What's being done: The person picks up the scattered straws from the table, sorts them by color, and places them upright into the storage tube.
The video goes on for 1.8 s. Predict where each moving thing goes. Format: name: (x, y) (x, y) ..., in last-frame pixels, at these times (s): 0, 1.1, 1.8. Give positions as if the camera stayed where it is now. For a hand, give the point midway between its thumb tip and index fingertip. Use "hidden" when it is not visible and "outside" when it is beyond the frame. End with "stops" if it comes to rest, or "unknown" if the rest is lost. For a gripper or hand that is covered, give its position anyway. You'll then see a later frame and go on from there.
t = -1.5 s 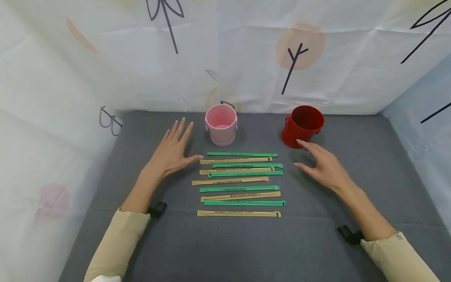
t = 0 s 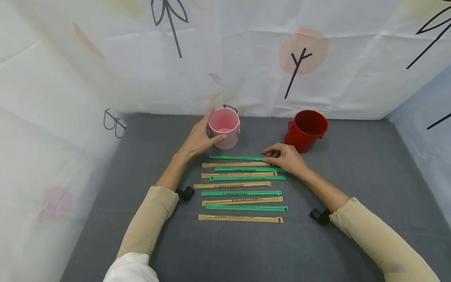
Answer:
green wrapped straw: (244, 158) (247, 154) (255, 142)
right hand: (263, 157) (265, 154) (276, 136)

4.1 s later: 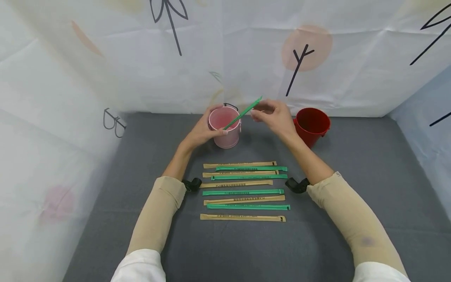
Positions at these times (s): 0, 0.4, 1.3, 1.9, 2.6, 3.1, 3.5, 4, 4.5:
green wrapped straw: (252, 168) (252, 168) (252, 168) (252, 168) (252, 169) (256, 164) (259, 155) (261, 133) (259, 115)

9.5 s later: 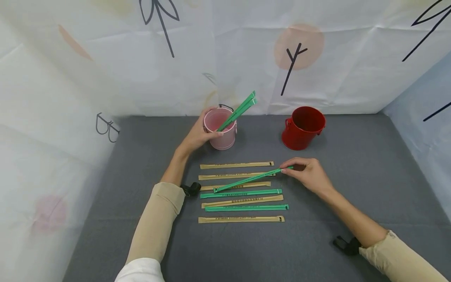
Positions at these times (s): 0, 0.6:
green wrapped straw: (253, 179) (259, 150)
right hand: (281, 170) (290, 142)

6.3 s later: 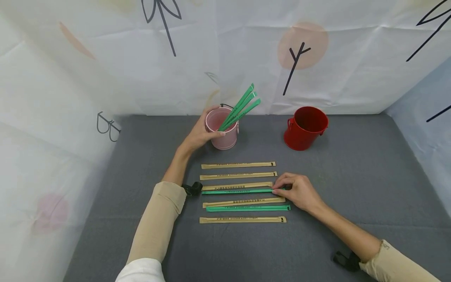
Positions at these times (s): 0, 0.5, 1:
green wrapped straw: (243, 192) (245, 186) (252, 162)
right hand: (272, 192) (276, 184) (285, 168)

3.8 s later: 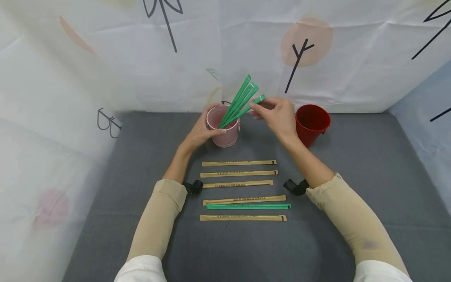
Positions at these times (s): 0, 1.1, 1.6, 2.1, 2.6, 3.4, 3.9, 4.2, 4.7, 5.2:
green wrapped straw: (249, 207) (249, 207) (249, 207) (249, 207) (249, 208) (255, 199) (258, 174) (263, 155) (266, 120) (250, 118)
right hand: (251, 103) (278, 166) (278, 193) (276, 204) (274, 209) (281, 200) (288, 176) (295, 155) (294, 117) (270, 110)

